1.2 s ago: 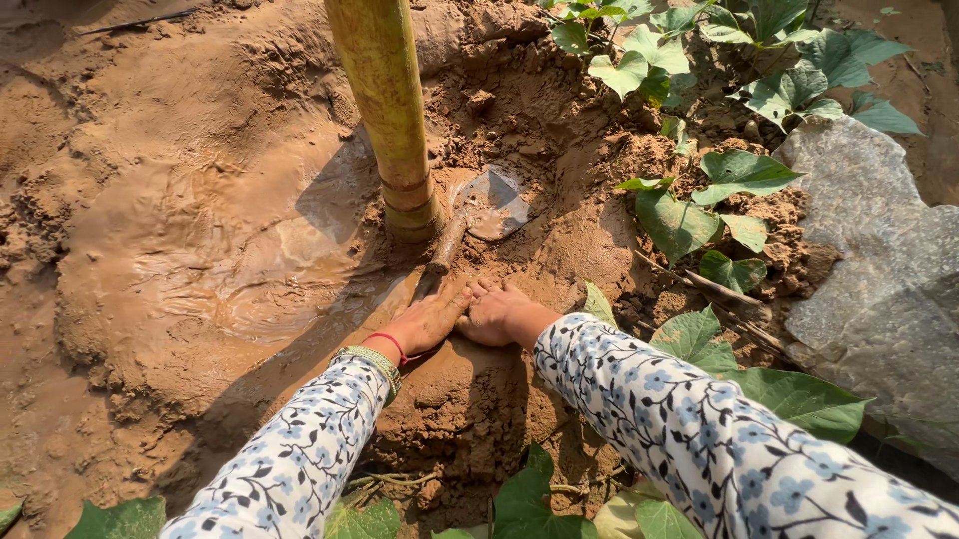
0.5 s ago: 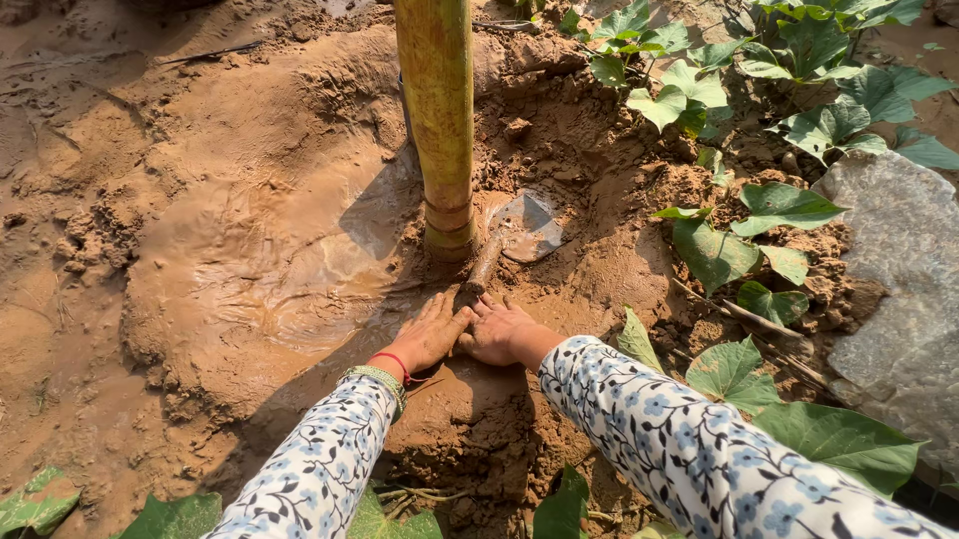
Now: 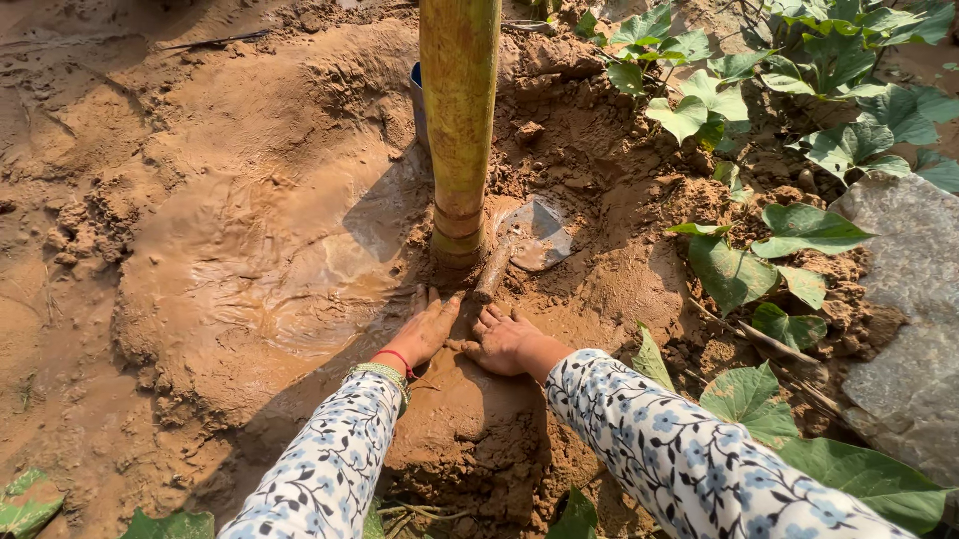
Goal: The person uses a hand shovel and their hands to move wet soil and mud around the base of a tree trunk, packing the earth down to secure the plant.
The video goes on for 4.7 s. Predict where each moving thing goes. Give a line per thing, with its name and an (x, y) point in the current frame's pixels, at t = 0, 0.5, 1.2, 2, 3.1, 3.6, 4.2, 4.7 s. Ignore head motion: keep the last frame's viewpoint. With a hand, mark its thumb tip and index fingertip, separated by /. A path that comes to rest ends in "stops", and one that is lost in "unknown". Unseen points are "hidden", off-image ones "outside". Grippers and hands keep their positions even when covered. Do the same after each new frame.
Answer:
metal hand shovel with wooden handle: (523, 243) (523, 243) (523, 243) (521, 242) (575, 192) (559, 145) (555, 140) (550, 135)
left hand: (455, 300)/(440, 302) (486, 335)/(480, 337) (425, 334)/(404, 312) (507, 275)/(480, 266) (567, 221)/(569, 220) (549, 161)/(533, 163) (554, 166)/(550, 160) (557, 169)/(550, 163)
right hand: (464, 354)/(457, 331) (489, 335)/(491, 310) (444, 362)/(449, 326) (514, 316)/(526, 319) (576, 189)/(574, 202) (584, 180)/(584, 168) (587, 229)/(587, 206) (579, 220)/(576, 200)

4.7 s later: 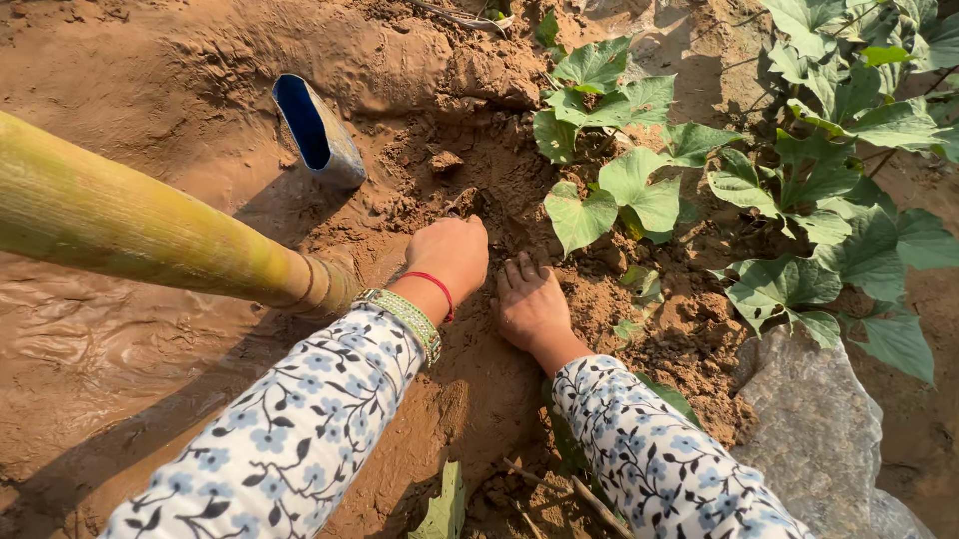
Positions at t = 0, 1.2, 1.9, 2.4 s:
metal hand shovel with wooden handle: (463, 207) (461, 222) (477, 224) (480, 205)
left hand: (465, 254)/(463, 237) (500, 255)/(495, 242) (514, 259)/(500, 242) (511, 243)/(499, 215)
right hand: (496, 305)/(503, 272) (510, 334)/(523, 262) (504, 323)/(508, 284) (515, 269)/(502, 221)

